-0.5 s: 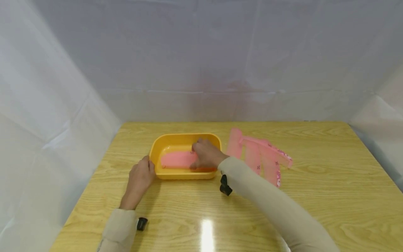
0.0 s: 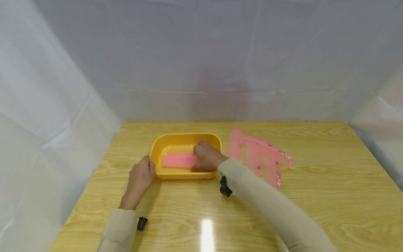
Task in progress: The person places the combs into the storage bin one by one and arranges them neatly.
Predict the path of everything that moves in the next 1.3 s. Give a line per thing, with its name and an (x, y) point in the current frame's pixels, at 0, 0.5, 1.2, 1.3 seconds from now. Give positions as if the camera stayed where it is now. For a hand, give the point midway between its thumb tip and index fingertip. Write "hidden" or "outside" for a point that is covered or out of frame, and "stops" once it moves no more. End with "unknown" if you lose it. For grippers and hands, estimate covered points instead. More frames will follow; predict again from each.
right hand: (189, 163) (188, 161) (198, 144) (202, 141)

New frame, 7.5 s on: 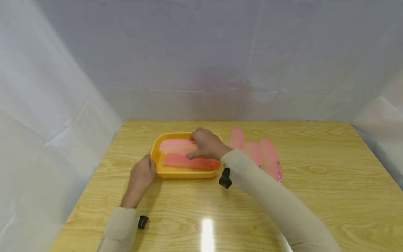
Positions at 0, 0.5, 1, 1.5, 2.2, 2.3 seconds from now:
pink comb: (186, 147) (185, 154) (187, 159) stops
right hand: (183, 148) (181, 155) (184, 159) (186, 160) (186, 152) (188, 150)

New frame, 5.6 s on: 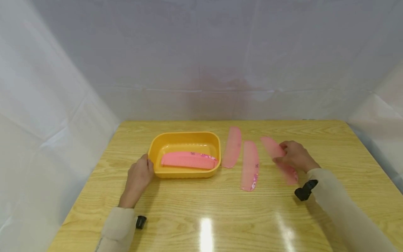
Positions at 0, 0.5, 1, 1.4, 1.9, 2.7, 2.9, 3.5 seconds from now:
pink comb: (281, 160) (281, 159) (283, 158) (285, 158) (285, 156) (281, 150) (279, 146) (260, 138)
right hand: (268, 152) (267, 157) (270, 154) (271, 153) (273, 153) (272, 149) (269, 146) (253, 139)

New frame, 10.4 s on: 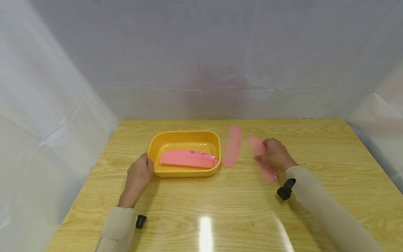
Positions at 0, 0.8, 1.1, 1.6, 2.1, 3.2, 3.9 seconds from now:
pink comb: (263, 160) (272, 155) (274, 154) (276, 153) (277, 152) (275, 150) (263, 136)
right hand: (252, 150) (259, 148) (261, 148) (263, 148) (265, 148) (265, 147) (255, 135)

